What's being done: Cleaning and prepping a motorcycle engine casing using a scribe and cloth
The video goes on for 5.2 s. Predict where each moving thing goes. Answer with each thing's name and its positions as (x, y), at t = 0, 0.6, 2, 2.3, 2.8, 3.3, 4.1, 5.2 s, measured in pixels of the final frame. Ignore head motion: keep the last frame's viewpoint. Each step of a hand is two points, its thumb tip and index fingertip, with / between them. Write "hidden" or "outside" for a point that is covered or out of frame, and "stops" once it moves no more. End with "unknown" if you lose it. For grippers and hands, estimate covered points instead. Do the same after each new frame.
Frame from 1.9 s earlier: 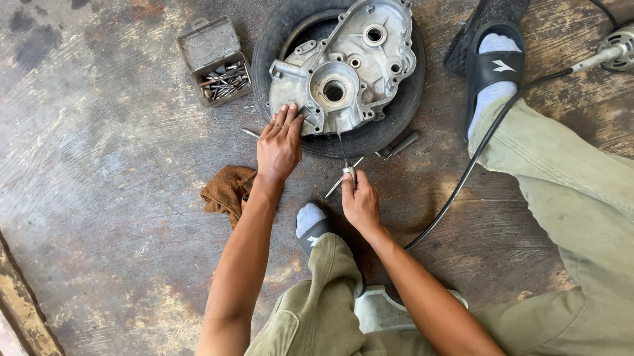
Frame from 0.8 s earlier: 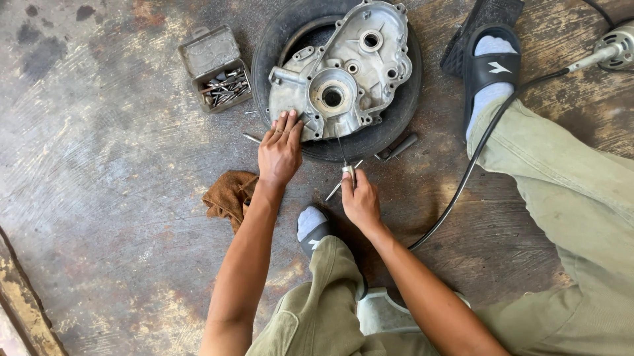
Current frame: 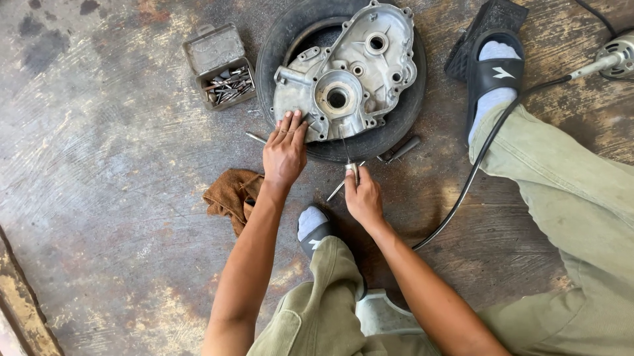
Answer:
left hand: (301, 136)/(305, 122) (343, 162)/(305, 123) (349, 175)/(305, 124) stops

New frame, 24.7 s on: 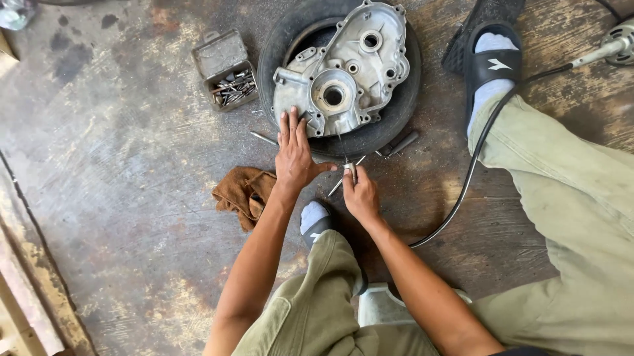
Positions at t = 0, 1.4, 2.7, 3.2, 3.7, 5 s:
flexible-shaft rotary tool handpiece: (350, 171) (356, 168) (395, 166) (390, 163) (380, 162) (383, 161)
left hand: (338, 171)/(303, 120) (338, 171)/(304, 120) (329, 146)/(289, 119) (323, 141)/(283, 120) (370, 161)/(292, 136) (378, 163)/(299, 132)
right hand: (348, 172)/(348, 176) (353, 169)/(355, 173) (393, 169)/(387, 168) (391, 167)/(389, 168) (377, 166)/(378, 170) (381, 164)/(384, 168)

